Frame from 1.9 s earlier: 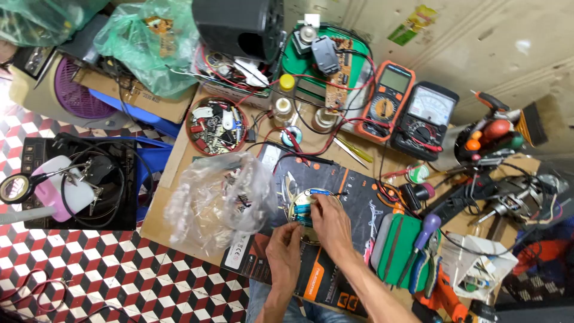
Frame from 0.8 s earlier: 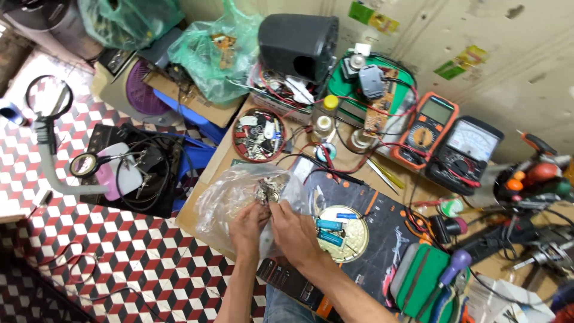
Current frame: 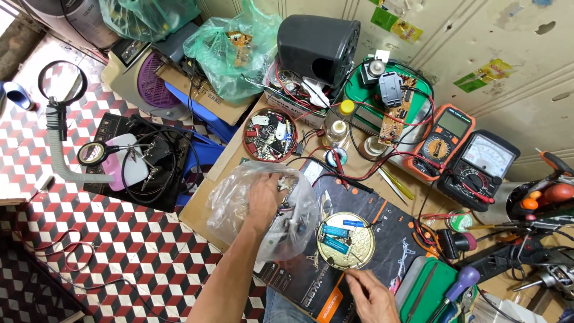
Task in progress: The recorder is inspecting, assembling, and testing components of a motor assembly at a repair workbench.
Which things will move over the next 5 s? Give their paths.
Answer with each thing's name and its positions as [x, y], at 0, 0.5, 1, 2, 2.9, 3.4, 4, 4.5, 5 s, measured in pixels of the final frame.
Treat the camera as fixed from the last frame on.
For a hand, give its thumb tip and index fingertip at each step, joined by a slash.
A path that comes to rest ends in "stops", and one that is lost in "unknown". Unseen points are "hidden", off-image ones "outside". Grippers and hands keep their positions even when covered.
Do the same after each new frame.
clear plastic bag of parts: [262, 211] [262, 215] [225, 209] stops
bunch of small metal parts: [282, 187] [277, 197] [259, 215] [250, 209] [260, 220] [279, 234] [275, 237] [276, 232] [280, 219]
left hand: [287, 192]/[280, 174] [276, 186]/[272, 183] [251, 219]/[255, 210] [238, 216]/[246, 202] [247, 224]/[258, 200] [266, 244]/[275, 198] [266, 232]/[285, 221] [264, 226]/[276, 212] [273, 221]/[282, 209]
right hand: [350, 280]/[348, 272] [350, 274]/[349, 266] [292, 252]/[290, 235] [272, 220]/[269, 207] [280, 224]/[276, 210] [287, 233]/[288, 218] [292, 231]/[276, 230] [298, 233]/[288, 215] [283, 234]/[293, 207]

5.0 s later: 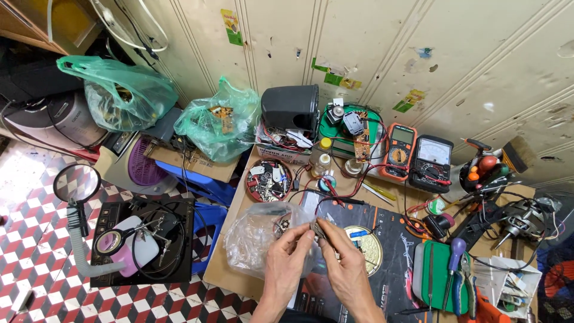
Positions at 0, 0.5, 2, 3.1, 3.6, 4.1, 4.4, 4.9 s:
bunch of small metal parts: [317, 231] [318, 229] [329, 242] [326, 239] [326, 238] [331, 237] [334, 235] [331, 238]
left hand: [310, 236]/[312, 227] [303, 228]/[310, 224] [329, 248]/[329, 229] [330, 253]/[326, 230] [328, 244]/[329, 229] [318, 233]/[324, 231] [318, 230]/[325, 232] [307, 236]/[313, 234]
right hand: [322, 242]/[322, 221] [333, 233]/[331, 219] [348, 237]/[328, 231] [341, 243]/[335, 237] [337, 244]/[335, 235] [348, 242]/[337, 238] [346, 246]/[346, 228] [346, 250]/[347, 240]

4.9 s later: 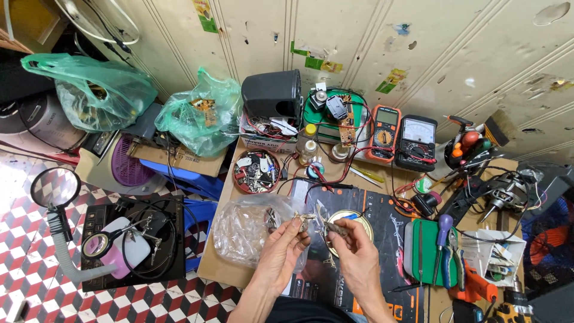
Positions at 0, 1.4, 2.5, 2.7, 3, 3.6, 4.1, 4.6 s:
bunch of small metal parts: [318, 224] [333, 235] [342, 233] [343, 232] [343, 239] [339, 241] [335, 233] [332, 227]
left hand: [294, 224]/[300, 222] [330, 244]/[327, 230] [331, 229]/[338, 227] [329, 228]/[334, 226] [329, 230]/[334, 228] [332, 232]/[337, 231] [325, 227]/[327, 215] [320, 228]/[326, 214]
right hand: [333, 235]/[335, 224] [358, 228]/[343, 230] [352, 235]/[347, 229] [363, 230]/[357, 225] [361, 231]/[361, 224] [348, 235]/[341, 235] [354, 232]/[347, 233] [339, 238]/[339, 235]

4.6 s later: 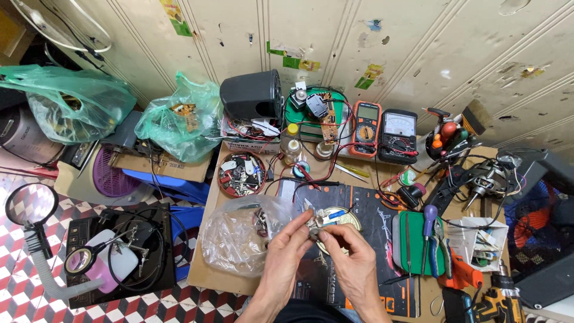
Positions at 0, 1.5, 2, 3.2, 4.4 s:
bunch of small metal parts: [317, 226] [312, 235] [315, 227] [318, 227] [322, 238]
left hand: [305, 228]/[310, 213] [306, 228]/[310, 226] [307, 227]/[316, 223] [301, 226]/[312, 221] [313, 240]/[321, 229]
right hand: [324, 236]/[324, 233] [328, 242]/[325, 236] [322, 236]/[325, 231] [329, 231]/[320, 232] [326, 247]/[328, 244]

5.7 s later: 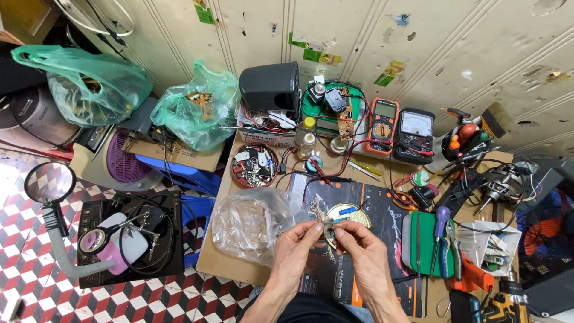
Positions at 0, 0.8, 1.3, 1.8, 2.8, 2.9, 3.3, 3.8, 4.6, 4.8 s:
left hand: [319, 228]/[324, 225] [314, 229]/[321, 224] [310, 227]/[319, 220] [317, 219]/[324, 213] [314, 218]/[321, 217] [315, 219]/[319, 217] [325, 222]/[334, 230] [329, 227]/[334, 229] [330, 227]/[329, 212] [331, 228]/[334, 222]
right hand: [339, 233]/[334, 229] [351, 222]/[341, 212] [344, 229]/[340, 225] [340, 230]/[336, 230] [345, 228]/[341, 215] [343, 233]/[341, 217] [337, 230]/[335, 224] [347, 227]/[338, 222] [344, 227]/[340, 220] [341, 230]/[338, 228]

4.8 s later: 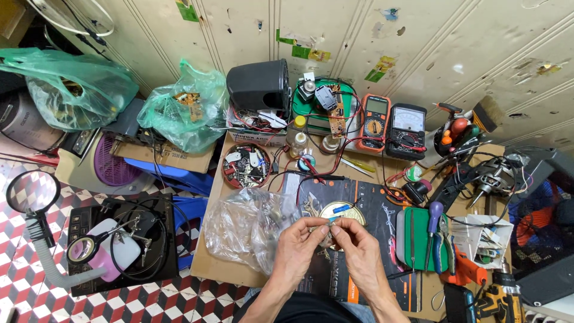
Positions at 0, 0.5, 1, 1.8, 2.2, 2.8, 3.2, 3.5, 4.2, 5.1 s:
clear plastic bag of parts: [249, 228] [249, 228] [249, 228] [249, 228] [249, 228] [249, 228] [247, 227] [251, 225] [256, 223] [258, 219]
bunch of small metal parts: [327, 237] [329, 238] [327, 238] [325, 240] [326, 238] [298, 242] [249, 230] [260, 204] hidden hidden
small metal thermostat switch: hidden hidden hidden hidden [339, 235] [346, 233] [339, 234] [356, 236] [337, 216] hidden
left hand: [324, 229]/[327, 223] [327, 228]/[330, 225] [323, 229]/[325, 225] [321, 229]/[325, 229] [314, 226]/[319, 225] [291, 231]/[295, 229] [247, 225]/[247, 223] [267, 217]/[266, 207] [266, 229]/[252, 215] [277, 222]/[267, 206]
right hand: [335, 231]/[331, 228] [339, 229]/[334, 229] [340, 230]/[330, 231] [341, 234]/[333, 232] [349, 235]/[343, 229] [356, 235]/[350, 230] [353, 236]/[347, 232] [369, 240]/[365, 235] [341, 220]/[341, 211] [341, 217]/[343, 203]

